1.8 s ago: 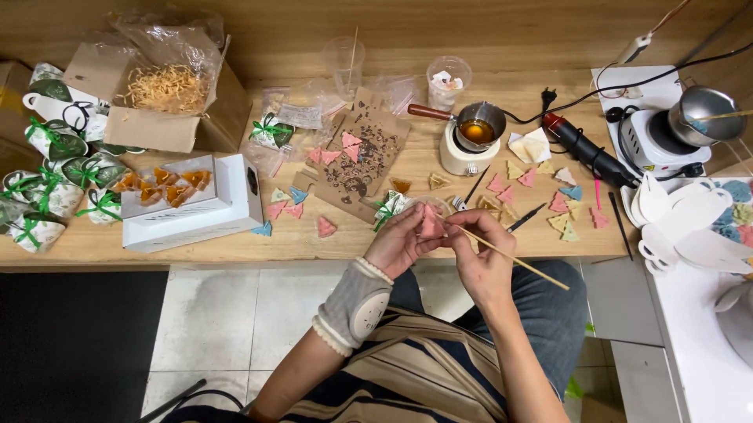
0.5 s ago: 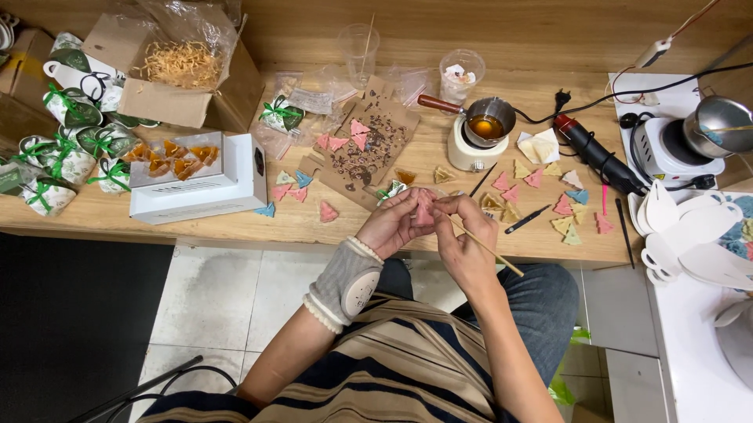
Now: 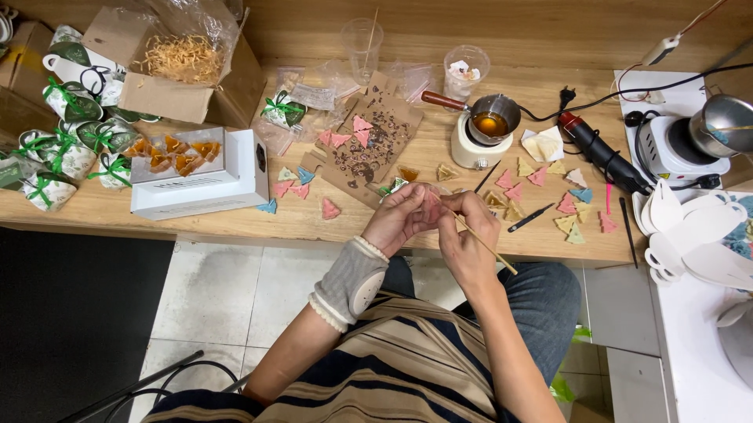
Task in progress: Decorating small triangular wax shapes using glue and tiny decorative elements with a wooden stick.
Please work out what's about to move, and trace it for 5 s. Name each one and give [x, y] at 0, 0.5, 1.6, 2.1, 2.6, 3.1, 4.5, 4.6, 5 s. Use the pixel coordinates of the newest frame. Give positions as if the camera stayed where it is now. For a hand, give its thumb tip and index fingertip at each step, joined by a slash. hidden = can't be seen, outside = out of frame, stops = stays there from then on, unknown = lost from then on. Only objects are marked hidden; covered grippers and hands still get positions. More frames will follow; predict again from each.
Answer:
pink tree-shaped wax piece: [431, 206] [431, 204] [430, 200] [429, 197] [431, 202] [423, 205] [403, 198] [398, 195] [407, 197]
clear plastic tree mold: [431, 206] [431, 204] [430, 200] [429, 199] [431, 203] [423, 205] [403, 198] [398, 195] [407, 195]
wooden stick: [480, 240] [496, 231] [494, 241] [499, 240] [494, 240] [470, 246] [517, 248] [526, 241] [467, 210]
left hand: [417, 189]/[433, 192] [414, 184]/[433, 189] [414, 183]/[430, 184] [411, 183]/[430, 182] [413, 185]/[434, 185] [411, 186]/[433, 189] [386, 177]/[407, 184] [380, 178]/[399, 182] [426, 216]/[438, 201]
right hand: [449, 210]/[448, 207] [459, 208]/[458, 209] [458, 210]/[461, 215] [453, 215]/[454, 217] [453, 218]/[455, 221] [436, 214]/[437, 214] [467, 231]/[463, 228] [490, 230]/[485, 225] [467, 221]/[474, 231]

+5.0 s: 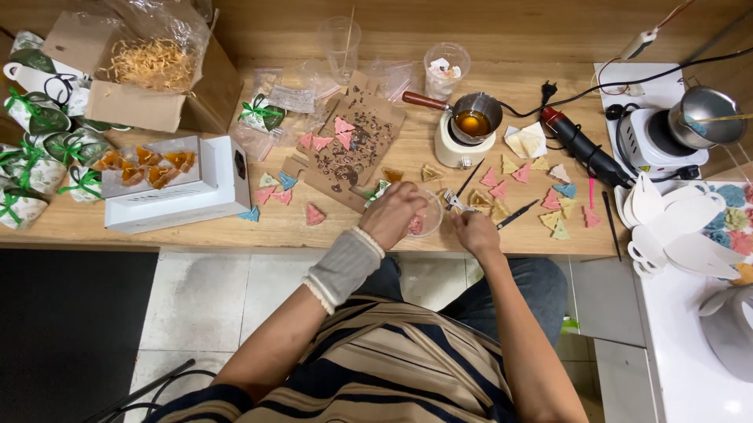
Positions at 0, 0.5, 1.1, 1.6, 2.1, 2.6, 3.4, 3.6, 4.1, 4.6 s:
pink tree-shaped wax piece: [390, 197] [402, 199] [417, 197] [422, 199] [419, 185] [420, 188] [420, 194] [424, 194] [424, 197] [416, 196]
clear plastic tree mold: [391, 196] [403, 196] [417, 197] [422, 199] [419, 187] [420, 189] stops
wooden stick: [453, 207] [433, 194] [402, 174] stops
left hand: [411, 215]/[422, 200] [407, 206]/[407, 186] [411, 187]/[421, 185] [418, 190]/[425, 187] [407, 171]/[417, 169] [410, 172]/[415, 172] [419, 186]/[419, 176] [423, 192]/[425, 180] [420, 187]/[422, 177] [412, 191]/[418, 182]
right hand: [453, 218]/[460, 228] [435, 204]/[439, 214] [429, 189]/[423, 183] [432, 188]/[429, 184] [429, 192]/[427, 184] [432, 193]/[429, 182] [427, 189]/[431, 183] [429, 189]/[433, 187] [438, 189]/[442, 189] [429, 197]/[434, 190]

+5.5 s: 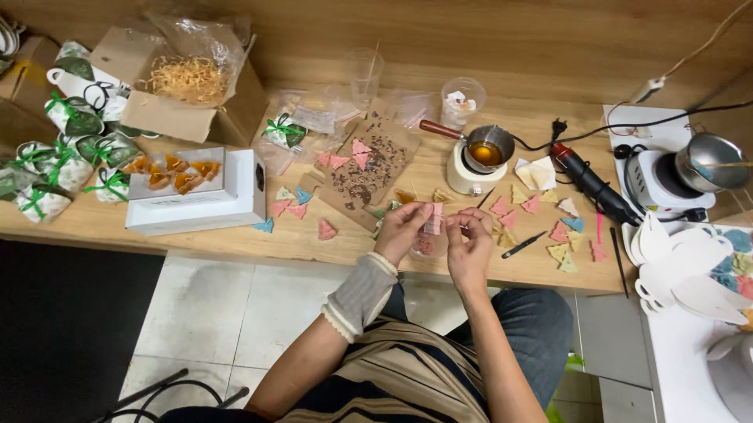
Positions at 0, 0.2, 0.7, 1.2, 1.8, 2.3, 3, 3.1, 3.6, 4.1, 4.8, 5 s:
clear plastic tree mold: [431, 219] [428, 218] [425, 221] [426, 218] [432, 216] [426, 217] [301, 229] [295, 233] [301, 234] [308, 235] stops
left hand: [428, 207]/[435, 208] [426, 206]/[435, 208] [429, 205]/[435, 212] [432, 205]/[438, 208] [430, 204]/[440, 208] [430, 213]/[437, 205] [298, 221]/[293, 213] [290, 236]/[284, 232] [331, 225]/[323, 218] [420, 213]/[433, 220] [410, 215]/[426, 212] [408, 218]/[425, 214]
right hand: [450, 220]/[448, 221] [450, 218]/[449, 220] [438, 225]/[441, 225] [440, 221]/[446, 223] [443, 220]/[444, 222] [446, 223]/[443, 225] [445, 225]/[441, 228] [445, 225]/[441, 228] [444, 226]/[441, 228] [439, 226]/[439, 224] [491, 243]/[494, 238] [474, 249]/[475, 241]

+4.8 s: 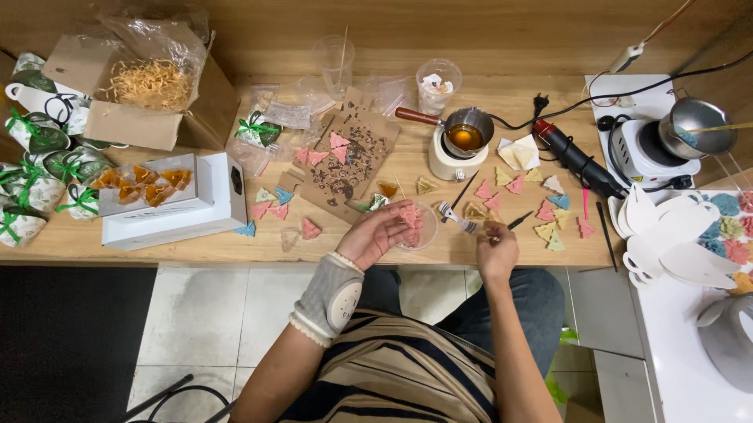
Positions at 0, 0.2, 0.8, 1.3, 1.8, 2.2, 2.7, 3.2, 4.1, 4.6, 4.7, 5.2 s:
metal fork: [461, 222] [457, 218] [465, 227] [443, 216] [442, 218] [446, 216] [446, 215] [463, 213] [447, 227] stops
left hand: [394, 208]/[411, 203] [391, 211]/[410, 206] [392, 215]/[403, 199] [404, 215]/[418, 205] [405, 214]/[422, 205] [407, 221]/[422, 204] [408, 224]/[420, 192] [402, 217]/[416, 193] [404, 217]/[410, 185] [401, 209]/[412, 192] [398, 202]/[413, 197] [404, 209]/[416, 202]
right hand: [482, 228]/[485, 223] [466, 236]/[467, 227] [470, 243]/[470, 240] [457, 211]/[458, 216] [451, 212]/[452, 214] [455, 208]/[457, 211] [454, 207]/[457, 209] [470, 209]/[472, 212] [452, 220]/[452, 228] [454, 220]/[456, 224] [455, 220]/[456, 225] [452, 222]/[450, 229]

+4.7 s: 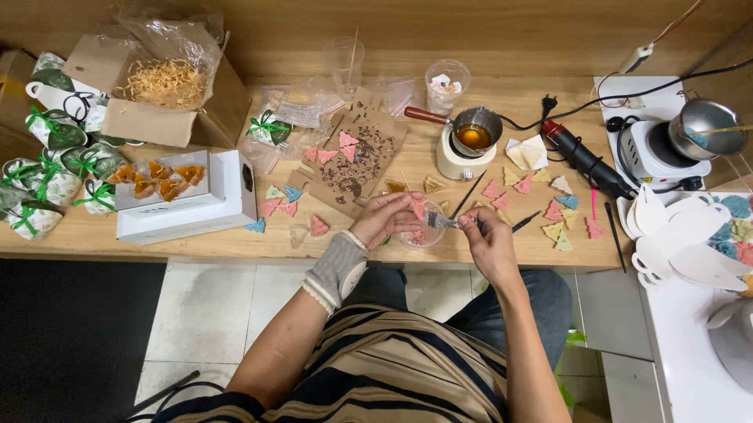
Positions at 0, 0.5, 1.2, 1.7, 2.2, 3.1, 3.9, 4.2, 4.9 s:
metal fork: [453, 223] [449, 226] [453, 224] [457, 225] [453, 227] [471, 233] [480, 220] [466, 207] [464, 210]
left hand: [405, 200]/[420, 195] [411, 207]/[422, 201] [410, 206]/[419, 201] [410, 208]/[418, 204] [414, 213]/[420, 205] [411, 214]/[415, 207] [415, 216]/[419, 209] [417, 210]/[426, 203] [411, 206]/[425, 191]
right hand: [461, 218]/[462, 223] [458, 220]/[456, 227] [461, 218]/[461, 225] [460, 219]/[461, 224] [457, 220]/[458, 227] [476, 225]/[475, 234] [486, 214]/[486, 223] [476, 203]/[476, 208] [470, 206]/[474, 212]

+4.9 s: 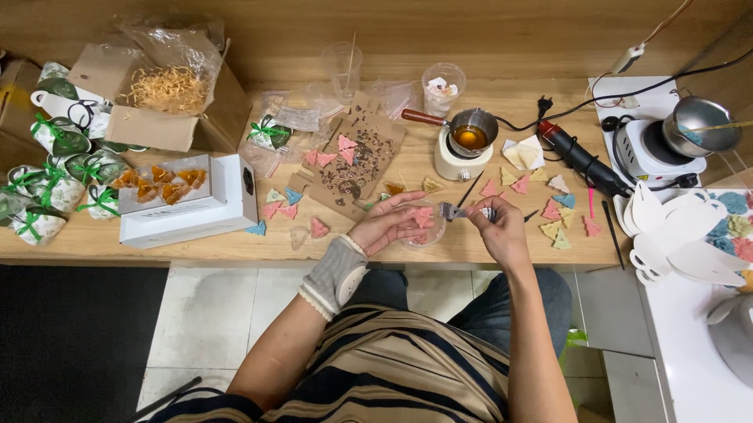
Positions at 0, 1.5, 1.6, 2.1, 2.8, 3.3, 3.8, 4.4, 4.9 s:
pink tree-shaped wax piece: [424, 216] [410, 208] [405, 205] [396, 210] [404, 210] [403, 207] [399, 198] [359, 201] [276, 266]
metal fork: [462, 213] [449, 221] [446, 218] [450, 224] [447, 212] [451, 218] [452, 224] stops
left hand: [410, 209]/[424, 195] [394, 191]/[415, 199] [390, 189]/[412, 199] [385, 184]/[401, 202] [397, 187]/[410, 207] [399, 182]/[412, 203] [391, 174]/[407, 192] [338, 178]/[368, 191] [273, 254]/[278, 252]
right hand: [468, 209]/[472, 214] [452, 218]/[458, 223] [451, 218]/[457, 224] [448, 219]/[456, 225] [447, 208]/[455, 215] [450, 214]/[455, 223] [448, 219]/[451, 226] [461, 217]/[461, 223] [465, 220]/[469, 229]

